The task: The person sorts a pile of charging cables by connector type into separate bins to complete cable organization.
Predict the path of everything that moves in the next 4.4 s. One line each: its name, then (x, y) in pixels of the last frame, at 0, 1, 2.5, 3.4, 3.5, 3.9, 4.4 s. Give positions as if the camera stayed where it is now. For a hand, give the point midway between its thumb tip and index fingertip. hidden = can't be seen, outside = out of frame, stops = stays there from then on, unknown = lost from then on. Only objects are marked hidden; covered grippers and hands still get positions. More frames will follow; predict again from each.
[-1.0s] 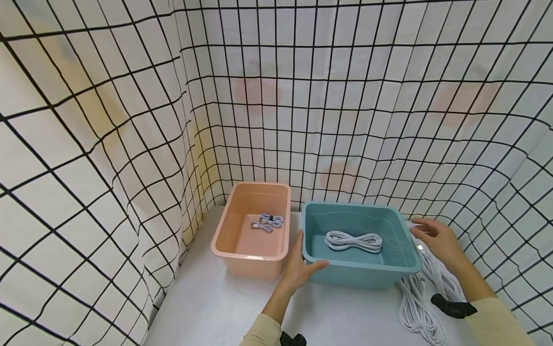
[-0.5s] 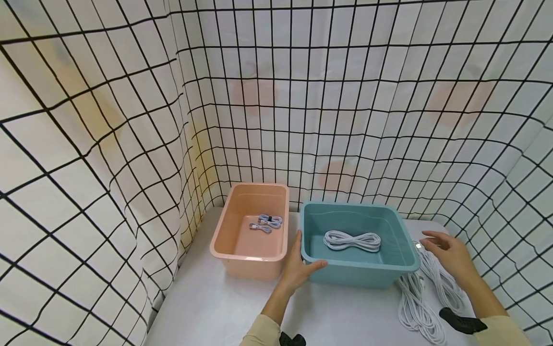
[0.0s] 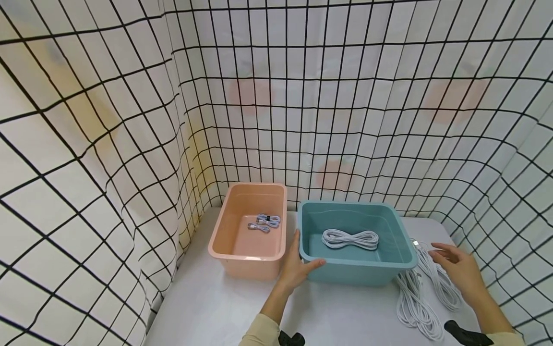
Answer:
coiled white charging cable: (419, 307) hidden (438, 279) (445, 253) (442, 250) (425, 235) (404, 225)

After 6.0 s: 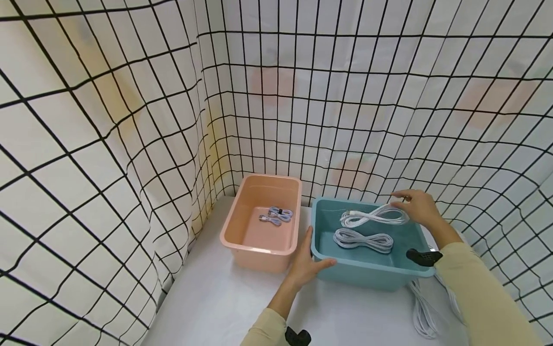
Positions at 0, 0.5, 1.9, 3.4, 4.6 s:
coiled white charging cable: (374, 216) (371, 234) stops
right hand: (395, 199) (398, 199) (423, 219) (442, 283) (435, 306)

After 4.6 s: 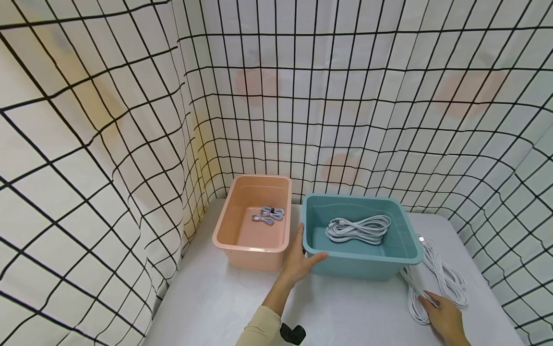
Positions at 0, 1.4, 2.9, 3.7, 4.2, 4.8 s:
coiled white charging cable: (417, 294) (448, 258) (400, 211) (367, 225) (355, 246) (355, 246)
right hand: (425, 292) (471, 263) (415, 210) (388, 200) (392, 202) (404, 205)

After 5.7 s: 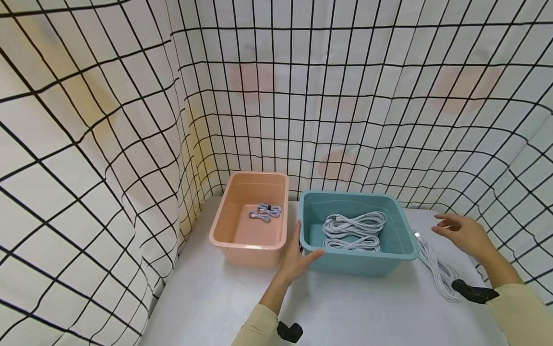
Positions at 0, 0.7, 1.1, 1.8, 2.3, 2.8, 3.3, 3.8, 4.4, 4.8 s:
coiled white charging cable: (438, 266) (438, 266) (434, 260) (432, 260) (430, 259) (435, 247) (435, 231) (427, 216) (414, 207) (400, 201)
right hand: (435, 221) (449, 252) (445, 275) (443, 281) (443, 280) (452, 264) (457, 248) (448, 232) (436, 219) (421, 212)

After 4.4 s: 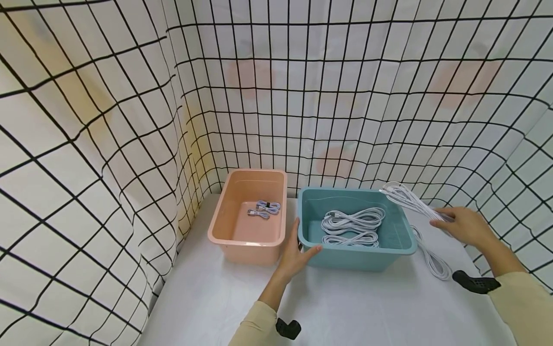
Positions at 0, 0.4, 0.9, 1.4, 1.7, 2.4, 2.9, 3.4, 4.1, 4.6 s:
coiled white charging cable: (412, 203) (398, 197) (375, 200) (366, 207) (359, 221) stops
right hand: (434, 215) (419, 207) (396, 206) (386, 200) (394, 201) (402, 205) (411, 209) (422, 215) (437, 231) (437, 247)

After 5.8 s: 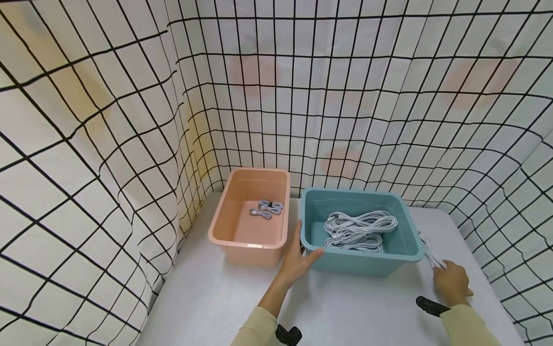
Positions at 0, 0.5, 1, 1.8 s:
coiled white charging cable: (432, 254) (438, 240) (445, 226) (407, 201)
right hand: (444, 266) (453, 253) (464, 238) (427, 208)

